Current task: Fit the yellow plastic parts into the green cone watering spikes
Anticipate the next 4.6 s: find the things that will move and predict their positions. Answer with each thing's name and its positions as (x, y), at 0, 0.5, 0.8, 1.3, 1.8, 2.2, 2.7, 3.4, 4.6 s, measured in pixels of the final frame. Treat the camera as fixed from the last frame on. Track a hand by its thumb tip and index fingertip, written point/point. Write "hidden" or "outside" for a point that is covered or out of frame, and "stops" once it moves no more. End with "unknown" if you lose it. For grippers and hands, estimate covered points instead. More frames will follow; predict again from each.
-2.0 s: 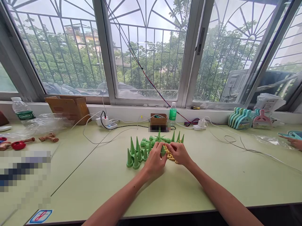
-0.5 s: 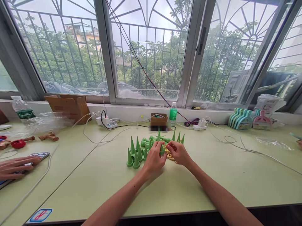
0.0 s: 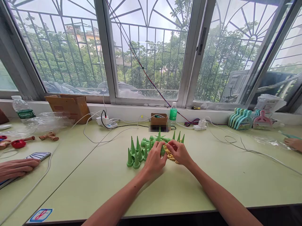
right hand: (167, 145)/(168, 149) (167, 144)/(170, 152) (166, 146)/(167, 151) (165, 147)/(166, 149) (166, 145)/(171, 154) (166, 147)/(168, 151) (166, 146)/(172, 153) stops

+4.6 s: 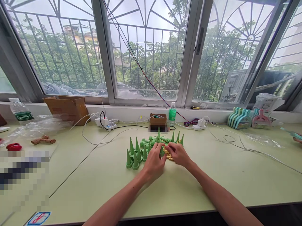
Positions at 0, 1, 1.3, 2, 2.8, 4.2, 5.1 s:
green cone watering spike: (162, 151) (163, 152) (163, 152) (163, 151) (167, 153) stops
left hand: (165, 154)/(166, 147) (166, 154)/(168, 147) (166, 154)/(168, 147) (166, 154)/(168, 147) (171, 159)/(171, 150) (177, 161)/(175, 160) (176, 160)/(176, 154)
right hand: (166, 146)/(172, 153) (167, 145)/(171, 154) (167, 145)/(172, 154) (167, 145)/(173, 153) (170, 140)/(170, 147) stops

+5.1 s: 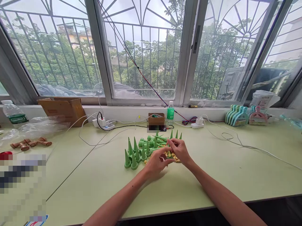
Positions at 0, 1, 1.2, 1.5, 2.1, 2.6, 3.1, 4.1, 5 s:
green cone watering spike: (167, 153) (162, 148) (161, 149) (161, 151) (159, 151) (159, 151) (159, 153) hidden hidden
left hand: (175, 159)/(174, 153) (162, 153)/(163, 153) (162, 153)/(162, 153) (162, 153)/(161, 155) (162, 152)/(161, 154) (162, 153)/(162, 152) (156, 140)/(156, 144) (159, 155)/(158, 158) (164, 151)/(162, 157)

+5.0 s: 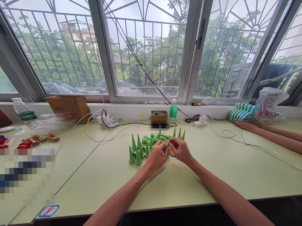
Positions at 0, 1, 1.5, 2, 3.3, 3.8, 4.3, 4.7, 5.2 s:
green cone watering spike: hidden (183, 149) (183, 149) (183, 149) (183, 149) (182, 144) (171, 149) (167, 149) (166, 149)
left hand: (167, 149)/(166, 154) (170, 152)/(172, 154) (170, 155)/(173, 156) (171, 156)/(173, 158) (171, 158)/(172, 162) (170, 153)/(172, 156) (173, 148)/(168, 138) (171, 148)/(167, 139) (169, 149)/(167, 141)
right hand: (168, 143)/(169, 146) (186, 135)/(188, 138) (185, 134)/(186, 137) (181, 136)/(180, 139) (180, 144)/(182, 144) (178, 136)/(180, 134) (169, 142)/(170, 140) stops

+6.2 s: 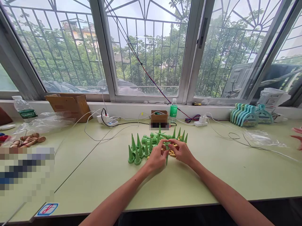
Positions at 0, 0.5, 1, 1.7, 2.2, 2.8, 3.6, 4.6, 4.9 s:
green cone watering spike: (167, 152) (165, 150) (166, 154) (165, 156) stops
left hand: (169, 150)/(170, 143) (166, 148)/(167, 142) (167, 153)/(168, 147) (166, 156)/(167, 151) (165, 155)/(165, 150) (166, 150)/(166, 147) (165, 143)/(165, 150) (165, 152)/(165, 150) (165, 150)/(165, 151)
right hand: (169, 144)/(167, 142) (174, 140)/(172, 141) (171, 148)/(170, 150) (169, 152)/(171, 154) (170, 151)/(172, 154) (170, 146)/(170, 148) (168, 147)/(168, 143) (171, 142)/(171, 144) (169, 145)/(169, 148)

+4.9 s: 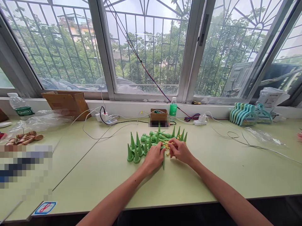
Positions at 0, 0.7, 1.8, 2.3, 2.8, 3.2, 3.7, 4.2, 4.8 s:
green cone watering spike: (164, 156) (163, 153) (164, 151) (164, 148) (163, 147) (163, 146) (166, 148) (164, 143) (166, 144)
left hand: (164, 148)/(164, 150) (163, 144)/(164, 143) (166, 146)/(166, 142) (171, 150)/(167, 143) (168, 147)/(167, 142) (167, 146)/(166, 142) (169, 149)/(168, 141) (165, 146)/(166, 139) (170, 147)/(169, 139)
right hand: (168, 144)/(168, 147) (167, 147)/(168, 150) (169, 145)/(170, 151) (169, 144)/(173, 152) (169, 142)/(173, 152) (168, 144)/(171, 152) (170, 140)/(174, 152) (170, 141)/(173, 150) (172, 139)/(175, 149)

